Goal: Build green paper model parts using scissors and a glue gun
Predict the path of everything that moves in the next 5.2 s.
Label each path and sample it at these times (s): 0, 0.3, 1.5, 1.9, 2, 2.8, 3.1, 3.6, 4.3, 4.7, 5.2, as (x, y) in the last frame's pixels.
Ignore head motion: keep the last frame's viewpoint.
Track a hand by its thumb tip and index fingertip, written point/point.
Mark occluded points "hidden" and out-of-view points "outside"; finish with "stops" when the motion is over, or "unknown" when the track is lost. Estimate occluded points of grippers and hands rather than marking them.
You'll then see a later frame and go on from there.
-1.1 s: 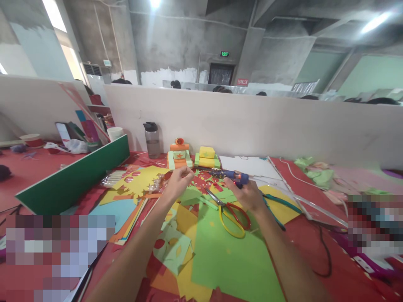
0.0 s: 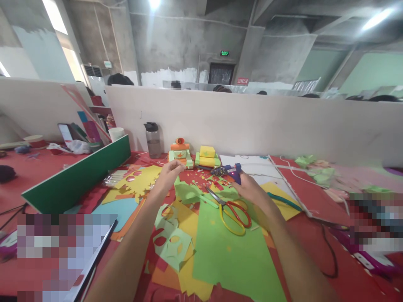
blue glue gun: (230, 171) (231, 176) (223, 180) stops
green paper tube with yellow end: hidden hidden (177, 188) (177, 188) (177, 188) (221, 168) (225, 169) (217, 172) stops
small green paper sheet: (188, 193) (188, 193) (191, 185) (203, 206) stops
left hand: (186, 167)/(183, 171) (185, 166)/(183, 171) (179, 164)/(177, 167) (178, 163)/(175, 167) (176, 162)/(175, 166) (185, 166)/(183, 170) (192, 173)/(191, 176) (194, 173)/(194, 176) (195, 173)/(196, 176) (198, 176)/(199, 177) (199, 176)/(201, 176)
right hand: (232, 182)/(232, 182) (232, 184)/(237, 186) (202, 194)/(196, 194) (188, 189)/(186, 186) (178, 182)/(180, 176) (220, 168)/(220, 165) (222, 171)/(227, 163) (219, 171)/(220, 169) stops

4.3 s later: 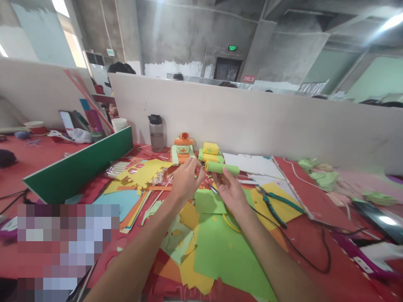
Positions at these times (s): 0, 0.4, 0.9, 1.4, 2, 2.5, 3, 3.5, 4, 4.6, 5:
green paper tube with yellow end: (222, 168) (222, 168) (223, 168) (227, 166) (228, 168) (229, 168) (229, 168) (211, 179) stops
left hand: (201, 169)/(201, 171) (203, 172)/(204, 172) (204, 171)/(206, 172) (193, 164)/(196, 164) (188, 187)/(189, 189) (188, 190)/(190, 192) (187, 191)/(188, 193) (186, 184)/(186, 186) (199, 177)/(196, 179) stops
right hand: (223, 168)/(224, 165) (223, 168)/(224, 165) (224, 167)/(224, 166) (231, 164)/(231, 164) (228, 165)/(231, 166) (228, 166)/(231, 165) (228, 166)/(230, 166) (210, 177)/(214, 181) (214, 173)/(215, 175) stops

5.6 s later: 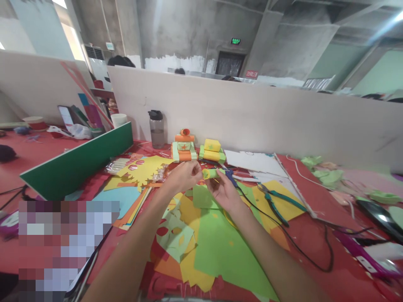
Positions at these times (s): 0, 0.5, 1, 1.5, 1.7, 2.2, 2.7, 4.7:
green paper tube with yellow end: (212, 174) (214, 173) (215, 171) (216, 171) (216, 171) (217, 171) (219, 171) (234, 170)
left hand: (201, 173)/(199, 176) (202, 172)/(203, 171) (208, 168)/(208, 165) (215, 171)/(211, 167) (214, 170)/(211, 167) (217, 174)/(212, 168) (214, 170)/(212, 169) unknown

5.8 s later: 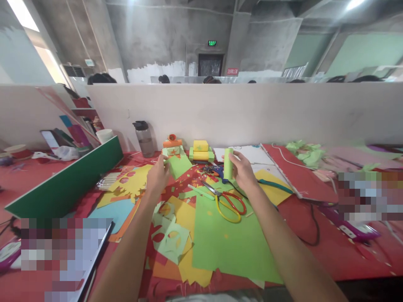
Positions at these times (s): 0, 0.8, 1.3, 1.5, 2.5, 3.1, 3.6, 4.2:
green paper tube with yellow end: (228, 164) (212, 172) (211, 173) (209, 175) (200, 178) (200, 180) (201, 180) (203, 177)
small green paper sheet: (179, 164) (187, 186) (181, 185) (181, 185) hidden hidden hidden hidden
left hand: (169, 165)/(169, 161) (188, 184)/(189, 181) (203, 208)/(200, 206) (202, 208)/(200, 207) (191, 184)/(188, 186) (187, 179)/(186, 183) (190, 184)/(186, 189) (197, 174)/(195, 176)
right hand: (228, 154)/(228, 153) (211, 171)/(212, 160) (211, 171)/(211, 160) (209, 172)/(208, 161) (198, 179)/(199, 169) (201, 173)/(197, 165) (199, 175)/(200, 165) (200, 172)/(199, 167)

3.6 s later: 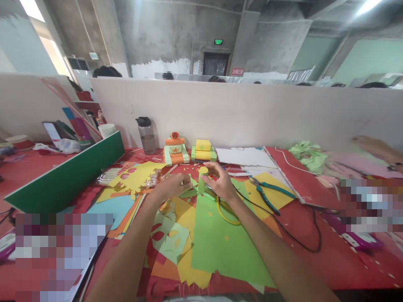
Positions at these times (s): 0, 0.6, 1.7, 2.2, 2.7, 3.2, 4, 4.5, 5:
green paper tube with yellow end: (203, 180) (205, 177) (208, 179) (206, 186) (198, 187) (205, 187) stops
left hand: (192, 183)/(187, 188) (200, 174)/(198, 175) (200, 170)/(196, 175) (198, 169)/(198, 171) (198, 171)/(201, 169) (198, 172)/(200, 172) (200, 169)/(197, 173) (200, 168)/(196, 174) (197, 171)/(192, 174)

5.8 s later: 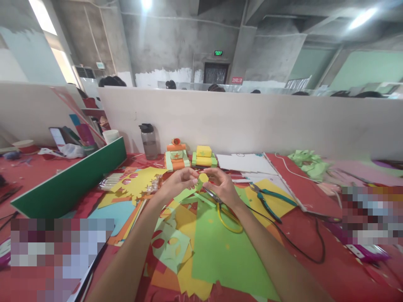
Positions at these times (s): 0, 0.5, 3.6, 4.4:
blue glue gun: hidden hidden (229, 175) (223, 182)
green paper tube with yellow end: (202, 182) (207, 190) (189, 177) (191, 174)
left hand: (199, 180)/(198, 178) (197, 199)/(195, 198) (194, 169)/(194, 166) (196, 171)/(196, 166)
right hand: (202, 183)/(204, 172) (212, 173)/(210, 167) (218, 175)/(219, 180) (212, 181)/(219, 184)

